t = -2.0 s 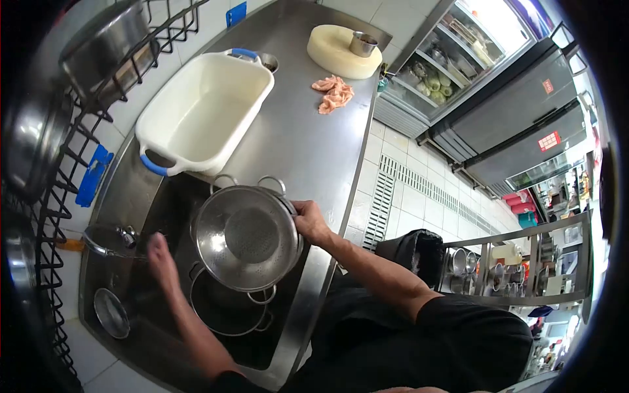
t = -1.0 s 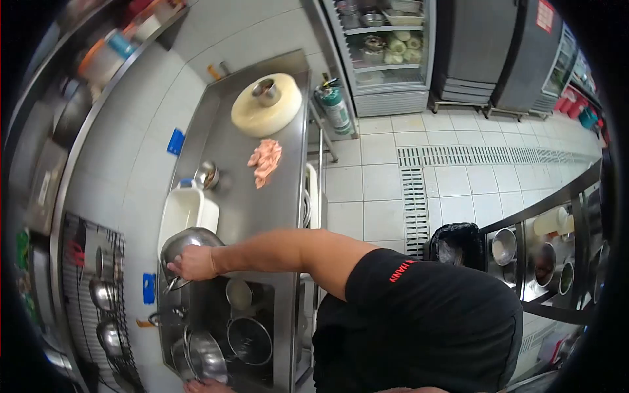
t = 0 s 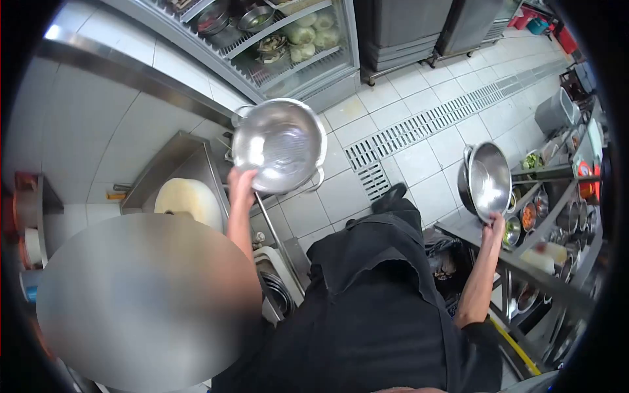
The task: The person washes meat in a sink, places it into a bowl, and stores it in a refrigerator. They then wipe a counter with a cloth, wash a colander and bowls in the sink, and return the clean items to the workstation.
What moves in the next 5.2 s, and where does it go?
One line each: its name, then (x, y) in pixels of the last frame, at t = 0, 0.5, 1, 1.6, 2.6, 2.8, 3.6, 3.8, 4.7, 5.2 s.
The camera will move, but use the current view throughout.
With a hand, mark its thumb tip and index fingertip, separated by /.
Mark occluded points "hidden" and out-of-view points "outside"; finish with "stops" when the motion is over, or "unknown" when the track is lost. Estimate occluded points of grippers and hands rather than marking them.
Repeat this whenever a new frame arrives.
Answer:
perforated steel colander: (279, 145) (328, 120) (398, 49) (504, 33) hidden hidden hidden hidden hidden hidden
steel colander with loop handles: (486, 182) (502, 145) (551, 101) (578, 97) hidden hidden hidden hidden hidden hidden
left hand: (254, 172)/(246, 163) (320, 151)/(315, 154) (376, 65)/(376, 68) (485, 33)/(482, 33) (570, 64)/(569, 62) unknown
right hand: (492, 213)/(494, 212) (503, 180)/(505, 181) (545, 132)/(547, 136) (572, 121)/(573, 125) unknown

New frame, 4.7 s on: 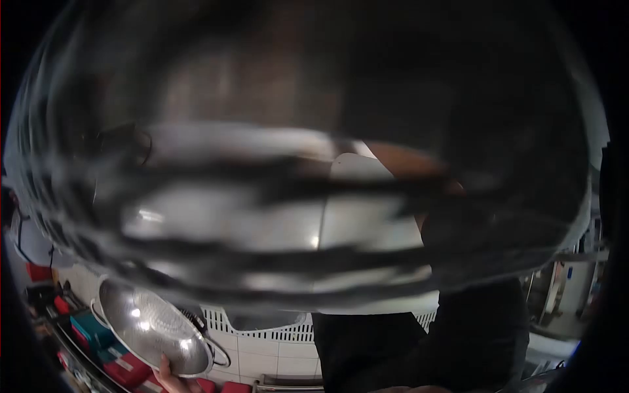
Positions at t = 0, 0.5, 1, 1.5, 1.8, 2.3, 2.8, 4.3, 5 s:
perforated steel colander: (154, 326) (296, 140) hidden hidden hidden hidden (489, 159) (489, 159) hidden
pale green cloth: hidden hidden (487, 269) (494, 239) (496, 245) (500, 254) (503, 263) (528, 272) (528, 272)
steel bowl with pale food pieces: (480, 224) (480, 224) (480, 224) (480, 224) (480, 224) (480, 224) (480, 224) (485, 217) (444, 214)
stack of small steel bowls: (521, 213) (521, 213) (521, 213) (521, 213) (521, 213) (521, 213) (521, 213) (396, 273) (412, 283)
left hand: (161, 355)/(156, 345) (258, 132)/(247, 121) (336, 103)/(313, 95) (449, 133)/(438, 130) (297, 134)/(277, 128) (221, 138)/(204, 138) (467, 228)/(462, 210) (394, 301)/(373, 287) (361, 364)/(349, 360)
right hand: (312, 89)/(312, 80) (408, 146)/(409, 137) (504, 271)/(502, 249) (496, 240)/(501, 226) (489, 186)/(489, 174) (466, 148)/(459, 133) (497, 274)/(500, 257) (499, 224)/(492, 225) (526, 190)/(515, 189)

